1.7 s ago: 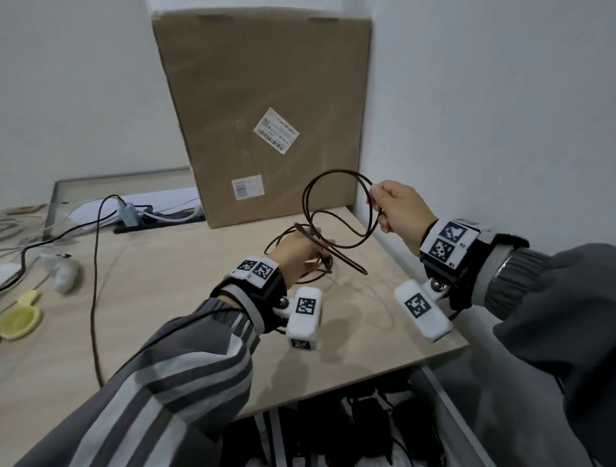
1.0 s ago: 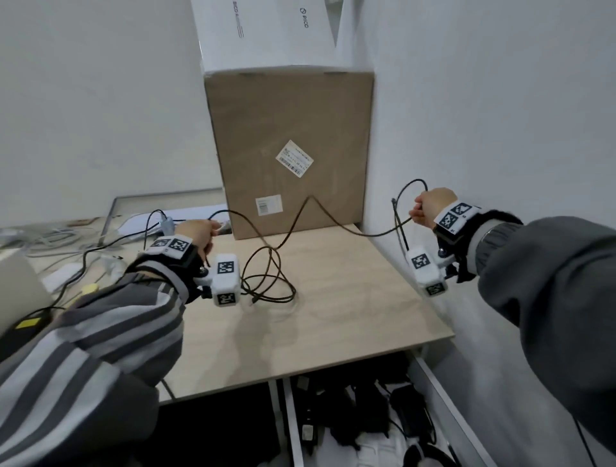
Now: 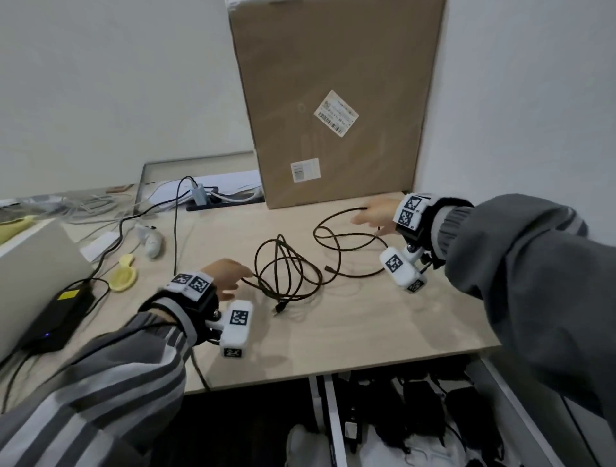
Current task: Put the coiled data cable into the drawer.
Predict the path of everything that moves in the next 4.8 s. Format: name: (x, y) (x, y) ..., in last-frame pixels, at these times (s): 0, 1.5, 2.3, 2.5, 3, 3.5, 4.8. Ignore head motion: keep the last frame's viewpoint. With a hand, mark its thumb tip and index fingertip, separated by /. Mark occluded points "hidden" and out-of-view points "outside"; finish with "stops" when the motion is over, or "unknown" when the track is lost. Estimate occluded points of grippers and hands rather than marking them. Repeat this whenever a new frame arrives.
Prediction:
black USB data cable: (313, 267) (380, 233) (427, 235) (406, 250) (397, 278) (428, 329) (421, 302)
left hand: (253, 276)/(249, 275) (238, 246)/(216, 230) (402, 235)/(398, 220) (361, 222)/(365, 222) (243, 274)/(208, 272) (440, 273)/(425, 257) (415, 281)/(437, 292)
right hand: (349, 220)/(358, 214) (460, 182)/(450, 190) (519, 90)/(504, 111) (580, 100)/(563, 120) outside (529, 280)/(526, 301) (466, 319)/(466, 304)

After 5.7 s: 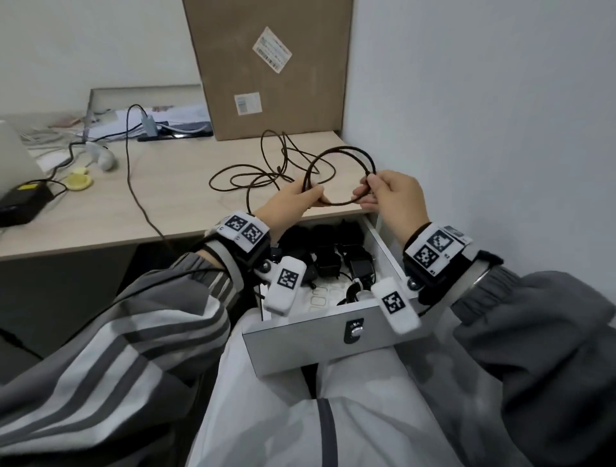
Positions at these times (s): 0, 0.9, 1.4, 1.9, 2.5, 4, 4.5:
black USB data cable: (322, 173) (329, 196) (337, 178) (340, 200) (342, 207) (356, 152) (336, 187)
left hand: (321, 187)/(324, 197) (348, 169)/(348, 194) (329, 177)/(346, 201) (348, 191)/(349, 204) (351, 196)/(346, 179) (359, 161)/(367, 172) (347, 167)/(349, 180)
right hand: (372, 177)/(359, 185) (364, 183)/(361, 192) (373, 192)/(367, 197) (356, 205)/(352, 173) (357, 196)/(364, 201) (377, 169)/(368, 172) (358, 173)/(349, 142)

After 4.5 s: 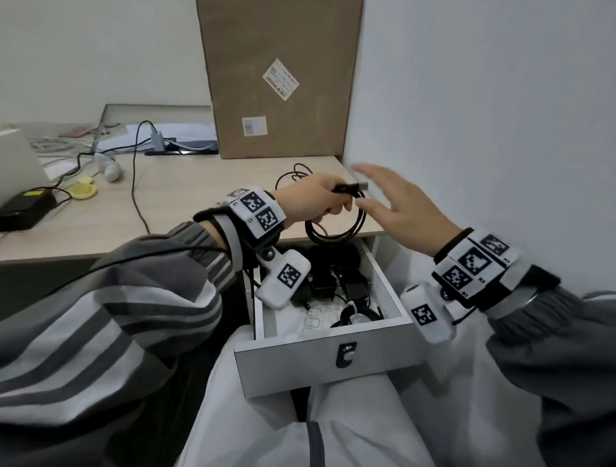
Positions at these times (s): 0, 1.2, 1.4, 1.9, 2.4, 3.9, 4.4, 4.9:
black USB data cable: (335, 212) (324, 194) (320, 195) (311, 205) (303, 214) (279, 98) (272, 114) (269, 120)
left hand: (345, 194)/(347, 206) (334, 173)/(335, 182) (330, 177)/(328, 182) (331, 176)/(325, 189) (328, 156)/(314, 192) (266, 95)/(270, 98) (249, 100)/(264, 109) (257, 101)/(260, 113)
right hand: (356, 199)/(348, 170) (350, 171)/(347, 175) (348, 173)/(339, 172) (335, 178)/(327, 176) (326, 198)/(322, 202) (293, 101)/(287, 101) (283, 121)/(278, 121) (278, 130)/(277, 120)

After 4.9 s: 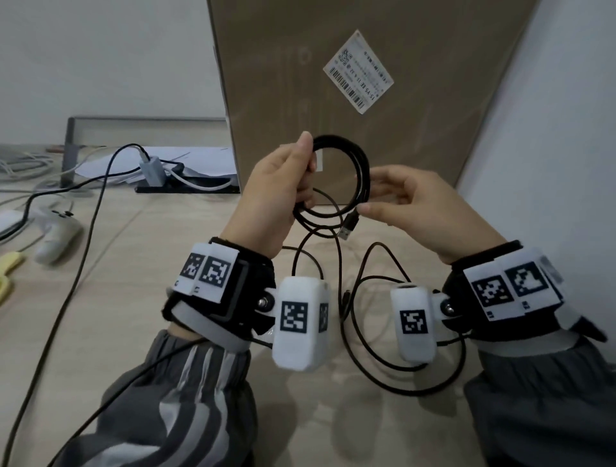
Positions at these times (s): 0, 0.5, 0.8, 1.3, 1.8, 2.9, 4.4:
black USB data cable: (334, 181) (371, 176) (398, 136) (353, 152) (352, 187) (345, 219) outside
left hand: (308, 136)/(312, 170) (347, 145)/(356, 153) (368, 172)/(370, 151) (319, 138)/(331, 144) (332, 161)/(344, 170) (392, 180)/(363, 125) unknown
right hand: (353, 205)/(351, 176) (392, 168)/(385, 183) (424, 138)/(412, 150) (356, 181)/(351, 185) (383, 176)/(368, 157) (372, 163)/(362, 173) outside

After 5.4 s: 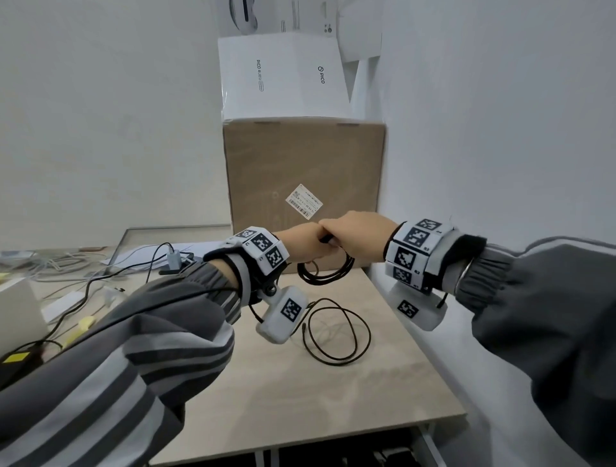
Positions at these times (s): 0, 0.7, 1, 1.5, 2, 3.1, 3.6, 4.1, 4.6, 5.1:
black USB data cable: (325, 260) (338, 231) (342, 215) (330, 259) (347, 222) (331, 278) (338, 245) (331, 286) (350, 242) (324, 276)
left hand: (334, 246)/(326, 253) (330, 233)/(330, 238) (333, 210)/(337, 222) (348, 231)/(327, 246) (299, 212)/(326, 236) (335, 257)/(331, 262) (328, 235)/(333, 240) (330, 275)/(339, 279) (303, 236)/(335, 257) (319, 254)/(320, 262)
right hand: (337, 235)/(331, 234) (359, 214)/(354, 219) (358, 228)/(350, 227) (353, 248)/(350, 234) (370, 222)/(364, 233) (346, 251)/(348, 255) (346, 265)/(335, 267) (343, 277)/(339, 264) (372, 248)/(366, 254) (333, 285)/(345, 280)

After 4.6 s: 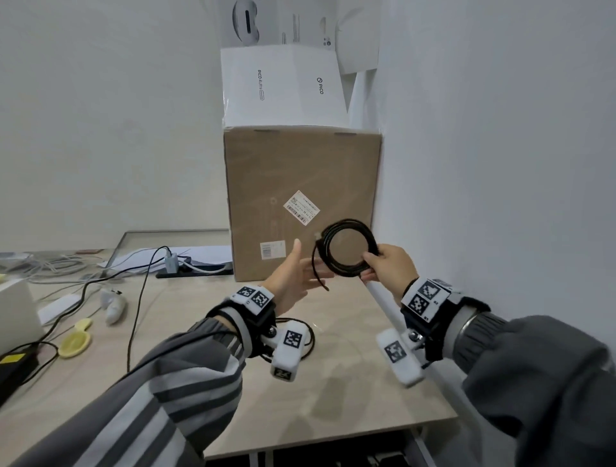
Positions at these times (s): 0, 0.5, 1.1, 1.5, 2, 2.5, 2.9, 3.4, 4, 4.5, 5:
black USB data cable: (346, 248) (320, 281) (327, 288) (320, 297) (321, 299) (344, 261) (330, 263) (318, 319) (321, 317) (330, 281) (318, 305)
left hand: (300, 241)/(331, 263) (316, 260)/(317, 267) (322, 278)/(321, 279) (320, 274)/(326, 280) (332, 280)/(331, 285) (341, 275)/(334, 271) (310, 252)/(318, 258) (318, 302)/(315, 267) (316, 298)/(312, 267) (322, 275)/(322, 277) (337, 279)/(326, 290)
right hand: (367, 254)/(361, 260) (329, 290)/(341, 285) (344, 273)/(347, 274) (338, 298)/(331, 301) (338, 286)/(338, 291) (352, 272)/(345, 272) (327, 283)/(327, 293) (325, 282)/(318, 266) (313, 280)/(314, 278) (349, 254)/(347, 256) (334, 297)/(327, 285)

